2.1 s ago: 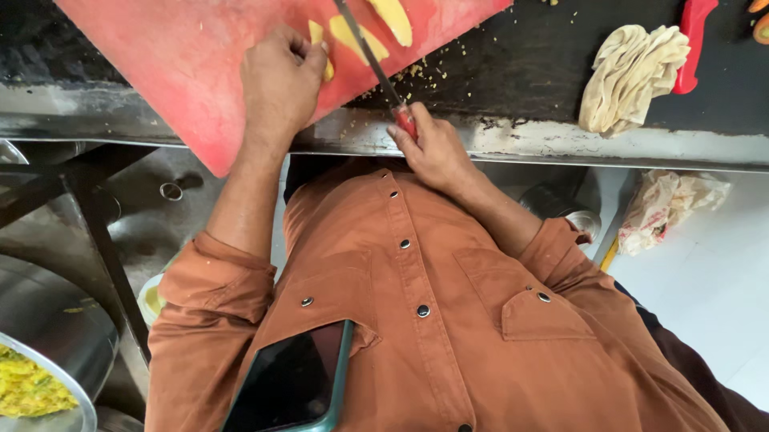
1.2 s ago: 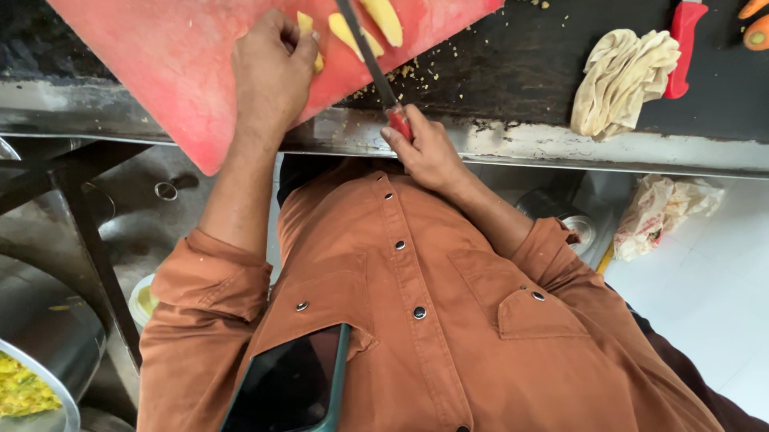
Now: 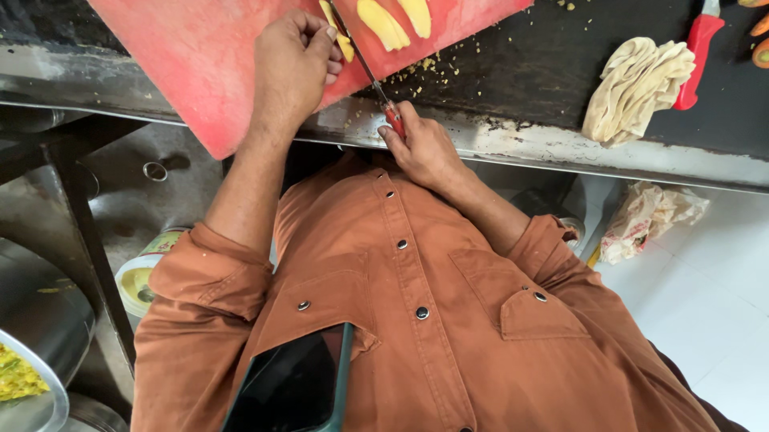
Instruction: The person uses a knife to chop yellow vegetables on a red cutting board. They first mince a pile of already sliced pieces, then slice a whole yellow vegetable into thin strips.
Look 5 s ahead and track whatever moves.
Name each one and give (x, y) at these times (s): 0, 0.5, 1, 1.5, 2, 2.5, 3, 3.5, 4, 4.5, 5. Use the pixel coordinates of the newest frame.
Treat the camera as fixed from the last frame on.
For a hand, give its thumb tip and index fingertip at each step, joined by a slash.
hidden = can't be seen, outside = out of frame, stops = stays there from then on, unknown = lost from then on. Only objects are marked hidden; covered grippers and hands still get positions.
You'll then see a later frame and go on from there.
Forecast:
red-handled knife with dark blade: (367, 70) (366, 72) (367, 73) (365, 71) (366, 70) (367, 69) (364, 66) (362, 68) (364, 67) (411, 66) (456, 81)
knobby peeled ginger piece: (338, 31) (339, 38) (344, 40) (345, 40) (344, 31) (345, 31) (342, 26) (348, 33) (359, 39) (359, 39) (346, 44)
thin ginger slice: hidden hidden hidden hidden hidden hidden hidden hidden (336, 41) (320, 84) (320, 84)
left hand: (328, 28)/(331, 37) (327, 34)/(331, 39) (327, 33)/(329, 45) (331, 32)/(331, 44) (332, 30)/(332, 44) (333, 30)/(333, 42) (329, 25)/(331, 36) (336, 34)/(338, 45) (332, 50)/(326, 53) (322, 57)/(311, 62) (353, 67)/(339, 66)
right hand: (382, 130)/(396, 118) (382, 130)/(397, 119) (383, 126)/(394, 112) (379, 127)/(391, 112) (382, 130)/(396, 120) (383, 135)/(398, 123) (385, 138)/(400, 126) (384, 138)/(402, 128) (387, 138)/(403, 125) (416, 135)/(424, 123) (447, 150)/(459, 145)

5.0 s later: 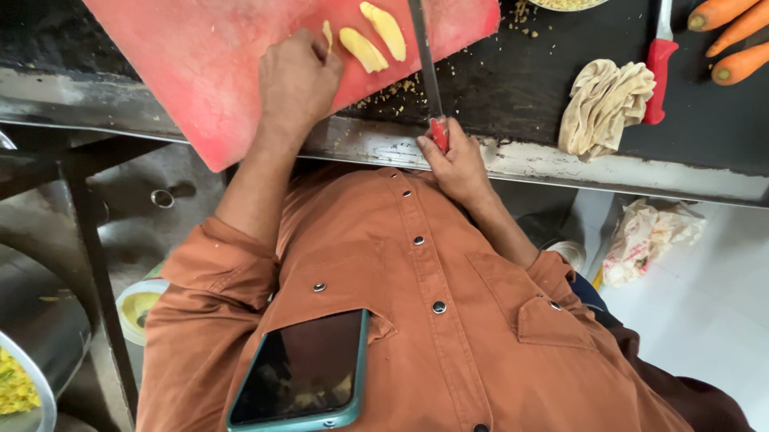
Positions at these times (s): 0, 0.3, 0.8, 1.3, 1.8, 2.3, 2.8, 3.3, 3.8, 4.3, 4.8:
red-handled knife with dark blade: (429, 74) (426, 75) (420, 81) (410, 98) (416, 102) (361, 30) (339, 19) (334, 28) (343, 39) (389, 65) (384, 62)
knobby peeled ginger piece: (328, 36) (266, 30) outside stops
thin ginger slice: (297, 56) (297, 56) (265, 69) hidden hidden hidden hidden hidden hidden hidden hidden
stack of ginger slices: (363, 50) (363, 50) (363, 50) (325, 57) (325, 61) (323, 73) (326, 79) (326, 81) (332, 79) (324, 78) (324, 77)
long peeled ginger slice: (386, 30) (386, 30) (386, 30) (386, 30) (386, 30) (330, 42) (329, 45) (325, 50) hidden hidden hidden
left hand: (333, 56)/(321, 56) (250, 36)/(245, 37) (277, 78)/(260, 61) (303, 68)/(302, 72) (304, 58)/(315, 41) (302, 68)/(315, 57) (322, 84)/(322, 60) (319, 91)/(321, 72) (317, 94)/(331, 53) (338, 93)/(334, 40) (332, 93)/(327, 39)
right hand: (421, 140)/(433, 136) (417, 138)/(427, 134) (403, 135)/(414, 136) (387, 149)/(396, 150) (388, 143)/(396, 146) (353, 59)/(369, 55) (340, 55)/(359, 40) (337, 63)/(358, 62) (347, 77)/(358, 71) (375, 103)/(377, 100) (376, 104)/(383, 102)

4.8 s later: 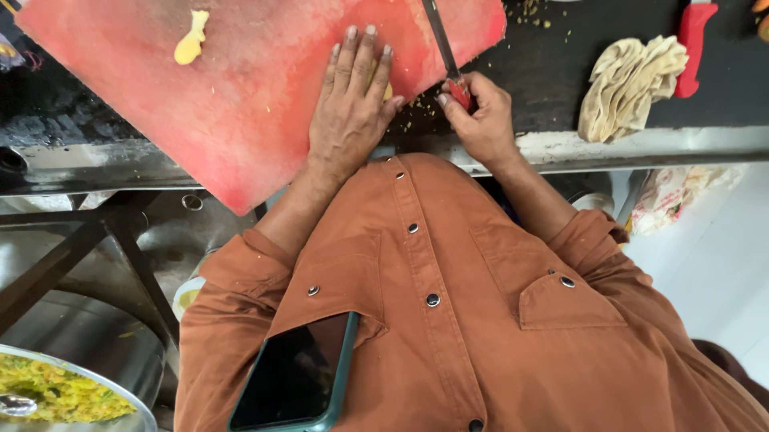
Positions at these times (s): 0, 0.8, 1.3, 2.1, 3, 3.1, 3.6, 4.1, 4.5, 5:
red-handled knife with dark blade: (445, 50) (425, 72) (426, 70) hidden (370, 51) (361, 45) (400, 64) (384, 72) stops
stack of ginger slices: (382, 84) (380, 65) (383, 73) (368, 60) (353, 66) (351, 63) (356, 58) stops
left hand: (399, 100)/(384, 48) (386, 90)/(390, 48) (380, 94)/(378, 53) (372, 96)/(367, 73) (360, 86)/(353, 61) (361, 84)/(351, 57) (356, 79)/(356, 40) (343, 80)/(345, 53) (343, 79)/(346, 51) (351, 79)/(347, 56)
right hand: (444, 97)/(451, 93) (438, 123)/(447, 113) (443, 129)/(455, 118) (440, 125)/(453, 115) (407, 128)/(416, 124) (409, 127)/(416, 122) (423, 127)/(436, 119) (426, 127)/(438, 113) (429, 125)/(442, 112) (418, 118)/(436, 111)

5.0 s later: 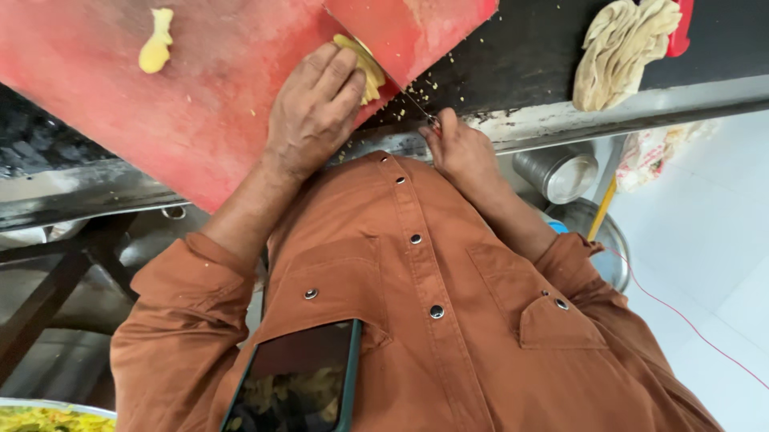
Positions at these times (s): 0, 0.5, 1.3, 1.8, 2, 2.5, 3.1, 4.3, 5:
red-handled knife with dark blade: (387, 74) (383, 68) (375, 72) (376, 77) (375, 63) (381, 77) (383, 74) (380, 79) (403, 69)
stack of ginger slices: (363, 68) (367, 66) (369, 73) (370, 77) (368, 74) (374, 68) (380, 63) (375, 62) (370, 56)
left hand: (361, 94)/(361, 70) (364, 95)/(363, 68) (371, 107)/(362, 81) (367, 100)/(366, 77) (363, 102)/(366, 77) (364, 94)/(364, 75) (366, 97)/(369, 74) (363, 97)/(367, 76) (357, 94)/(362, 78)

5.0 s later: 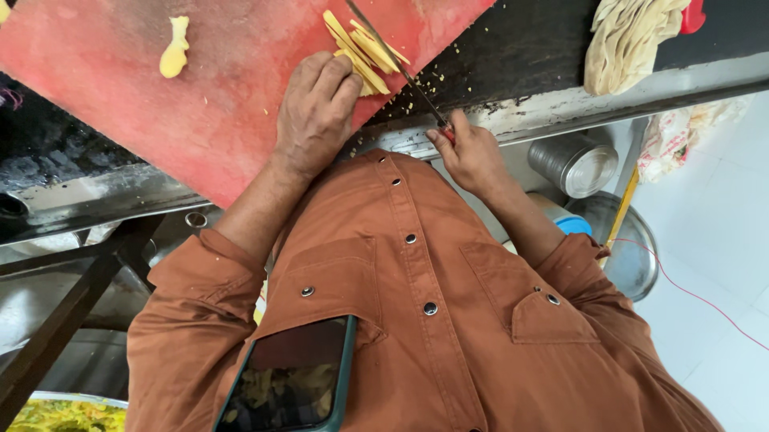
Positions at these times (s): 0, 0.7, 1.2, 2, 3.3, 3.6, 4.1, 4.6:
red-handled knife with dark blade: (400, 67) (390, 96) (395, 100) (409, 78) (405, 77) (392, 85) stops
stack of ginger slices: (363, 55) (365, 50) (366, 54) (370, 58) (378, 49) stops
left hand: (351, 92)/(355, 77) (354, 95)/(353, 78) (354, 91)/(356, 81) (338, 50)/(333, 38) (361, 93)/(367, 68) (371, 91)/(366, 68) (371, 92)/(368, 69) (357, 89)/(364, 63)
right hand: (430, 133)/(451, 127) (427, 150)/(448, 144) (433, 146)/(454, 139) (436, 139)/(457, 137) (432, 133)/(453, 127) (434, 143)/(456, 136) (427, 144)/(450, 136) (423, 141)/(445, 133)

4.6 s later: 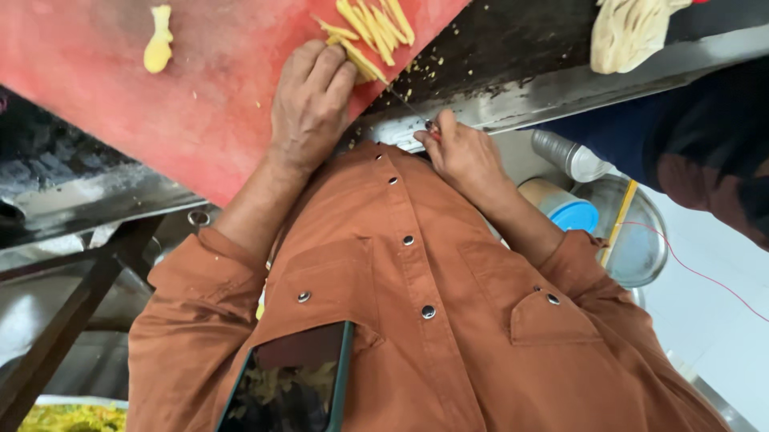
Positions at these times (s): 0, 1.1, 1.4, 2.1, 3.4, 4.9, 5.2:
red-handled knife with dark blade: (384, 82) (376, 71) (379, 78) (377, 75) (378, 71) (371, 69) (377, 75)
left hand: (344, 83)/(350, 56) (344, 81)/(348, 60) (339, 81)/(346, 58) (341, 77)/(346, 57) (340, 75)/(345, 53) (337, 70)/(334, 53) (341, 68)/(336, 51)
right hand: (417, 134)/(440, 125) (403, 125)/(428, 115) (410, 129)/(434, 120) (402, 121)/(426, 113) stops

